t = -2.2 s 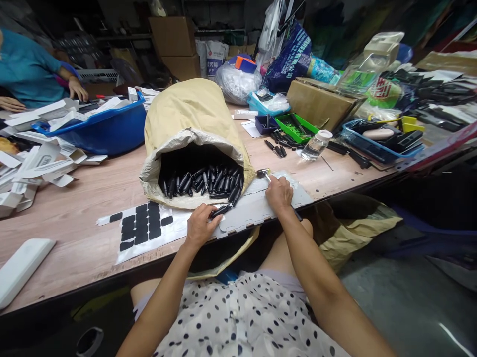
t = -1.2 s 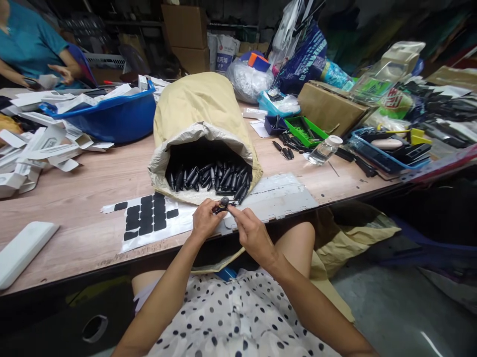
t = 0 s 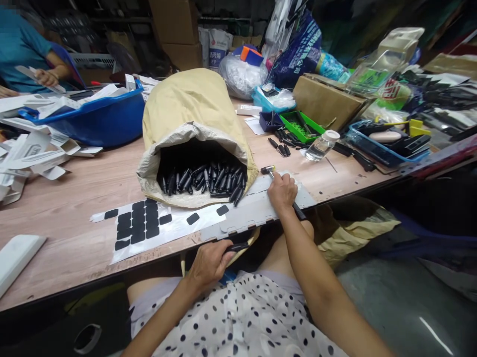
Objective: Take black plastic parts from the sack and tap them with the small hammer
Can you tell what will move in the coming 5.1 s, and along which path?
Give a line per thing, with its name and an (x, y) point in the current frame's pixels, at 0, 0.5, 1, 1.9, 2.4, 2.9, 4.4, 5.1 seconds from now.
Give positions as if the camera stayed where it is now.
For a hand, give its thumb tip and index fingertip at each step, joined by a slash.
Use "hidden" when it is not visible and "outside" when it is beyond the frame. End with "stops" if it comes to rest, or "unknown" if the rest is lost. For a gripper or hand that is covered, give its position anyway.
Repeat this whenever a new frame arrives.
black plastic part: hidden hidden hidden (217, 215) (220, 216) (215, 213) (218, 212) (201, 210)
left hand: (230, 250)/(233, 246) (222, 258)/(222, 256) (242, 202)/(239, 196) (218, 219)/(218, 217) (220, 219)/(220, 216) (212, 215)/(213, 211) (217, 216)/(218, 211) (197, 211)/(203, 210)

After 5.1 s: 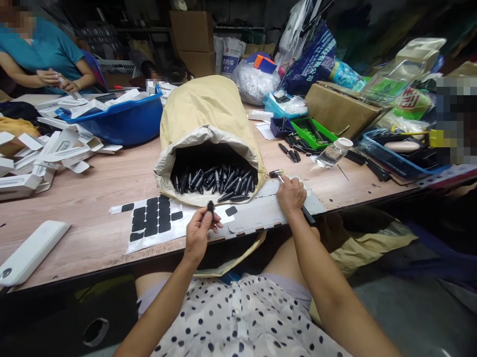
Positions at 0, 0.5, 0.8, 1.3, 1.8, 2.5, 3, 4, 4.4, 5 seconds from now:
small hammer: (280, 178) (279, 178) (279, 178) (278, 179) (278, 179) (241, 210) (235, 218) (282, 179) stops
black plastic part: (210, 208) (222, 251) hidden hidden hidden hidden hidden hidden hidden hidden
black plastic part: hidden hidden hidden (194, 175) (228, 210) (227, 211) (225, 212) (232, 253) hidden hidden
left hand: (207, 209)/(212, 209) (218, 254)/(220, 257) (224, 258)/(228, 261) (196, 177)/(194, 175) (228, 214)/(229, 210) (227, 215)/(227, 212) (227, 215)/(226, 215) (227, 256)/(229, 255) (229, 241)/(232, 234) (197, 184)/(194, 183)
right hand: (282, 183)/(281, 178) (282, 182)/(280, 178) (282, 182)/(280, 178) (281, 182)/(279, 178) (280, 182)/(279, 178) (246, 216)/(237, 208) (239, 222)/(231, 215) (285, 185)/(283, 179) stops

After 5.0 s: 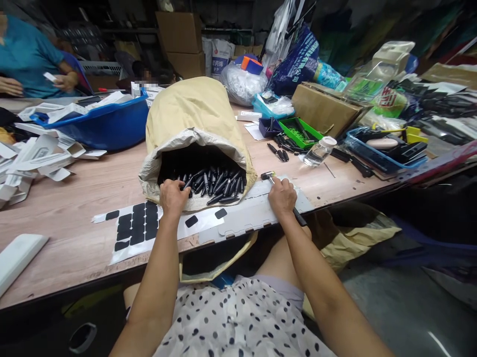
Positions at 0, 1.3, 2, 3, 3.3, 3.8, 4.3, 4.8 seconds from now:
small hammer: (271, 180) (232, 211) (259, 188) (270, 178) stops
black plastic part: (185, 184) (219, 213) (221, 213) hidden hidden hidden hidden hidden
black plastic part: hidden hidden hidden hidden hidden (173, 186) (217, 218) (217, 215)
left hand: (188, 188)/(185, 188) (219, 218)/(220, 214) (220, 219)/(220, 213) (213, 268)/(218, 260) (217, 227)/(221, 227) (175, 191)/(173, 187) (216, 222)/(219, 216) (216, 220)/(216, 217)
right hand: (275, 185)/(273, 180) (239, 217)/(229, 207) (262, 195)/(255, 185) (273, 184)/(270, 177) (272, 185)/(270, 177) (272, 185)/(269, 177) stops

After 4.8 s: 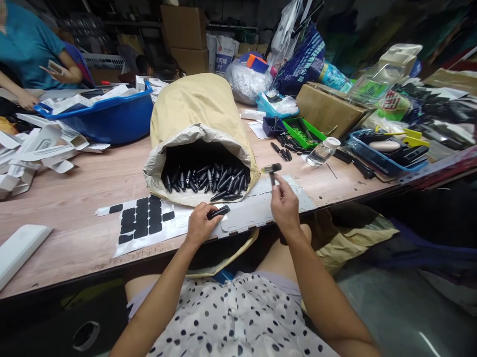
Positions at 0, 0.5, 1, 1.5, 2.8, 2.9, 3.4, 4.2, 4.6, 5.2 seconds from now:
small hammer: (273, 178) (230, 210) (254, 190) (275, 177) (273, 176) (273, 176) (274, 176) (274, 176) (278, 176) (229, 214)
black plastic part: hidden hidden hidden hidden (180, 178) (180, 179) (218, 213) stops
left hand: (218, 216)/(218, 213) (219, 217)/(219, 214) (220, 217)/(220, 213) (220, 218)/(220, 216) (183, 179)/(181, 183) (182, 180)/(181, 185) (217, 215)/(217, 215) (214, 217)/(214, 213) (216, 217)/(216, 214) (219, 217)/(218, 215)
right hand: (273, 187)/(269, 174) (240, 217)/(228, 208) (260, 197)/(251, 186) (277, 183)/(273, 177) (275, 183)/(273, 177) (275, 183)/(274, 177) (275, 182)/(274, 176) (276, 182)/(273, 178) (276, 184)/(271, 175) (236, 221)/(227, 210)

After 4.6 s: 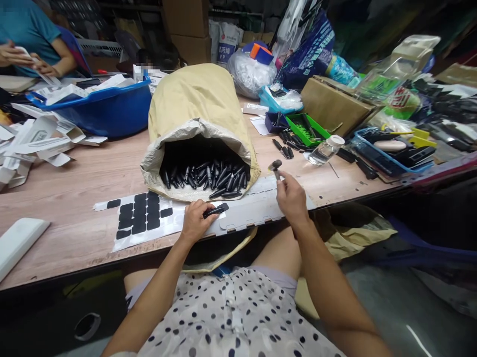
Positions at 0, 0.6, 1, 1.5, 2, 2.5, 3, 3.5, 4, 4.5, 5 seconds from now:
small hammer: (278, 174) (228, 212) (242, 202) (275, 184) (276, 184) (278, 185) (279, 186) (275, 184) stops
black plastic part: (216, 210) (216, 212) (220, 213) (221, 215) (228, 226) hidden hidden hidden hidden hidden hidden
black plastic part: hidden hidden hidden hidden hidden hidden hidden hidden hidden (177, 185) (217, 207)
left hand: (215, 214)/(215, 211) (217, 214)/(217, 212) (218, 215)/(217, 213) (218, 218)/(218, 216) (226, 230)/(229, 229) (229, 254)/(232, 267) (233, 271)/(238, 272) (193, 178)/(177, 168) (191, 185)/(189, 178) (191, 191)/(187, 190) (210, 208)/(215, 205)
right hand: (276, 182)/(271, 173) (235, 218)/(225, 207) (240, 212)/(231, 201) (278, 189)/(274, 184) (279, 189)/(277, 184) (280, 190)/(278, 185) (281, 191)/(278, 185) (278, 190)/(275, 184) stops

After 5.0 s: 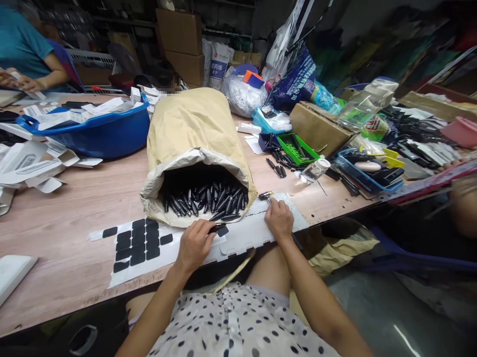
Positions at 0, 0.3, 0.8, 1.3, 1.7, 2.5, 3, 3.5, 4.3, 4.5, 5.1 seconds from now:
small hammer: (269, 200) (269, 200) (234, 234) (228, 234) (236, 226) (271, 202) (270, 202) (269, 202) (234, 228) (228, 233) (248, 216)
black plastic part: (217, 228) (216, 231) (218, 231) (216, 231) (218, 231) (222, 270) hidden hidden hidden hidden hidden
black plastic part: hidden hidden hidden hidden hidden hidden hidden (214, 214) (216, 231) stops
left hand: (210, 230)/(214, 225) (213, 235)/(215, 229) (215, 235)/(217, 231) (215, 235)/(217, 231) (215, 235)/(217, 231) (218, 274)/(219, 276) (222, 280)/(221, 277) (213, 216)/(213, 216) (213, 235)/(214, 232) stops
right hand: (272, 206)/(269, 200) (272, 205)/(269, 200) (240, 238)/(231, 230) (234, 243)/(223, 230) (242, 234)/(233, 222) (272, 208)/(271, 202) (272, 208)/(270, 202) (271, 207)/(270, 202) (239, 233)/(230, 223) (234, 238)/(225, 228) (251, 222)/(244, 211)

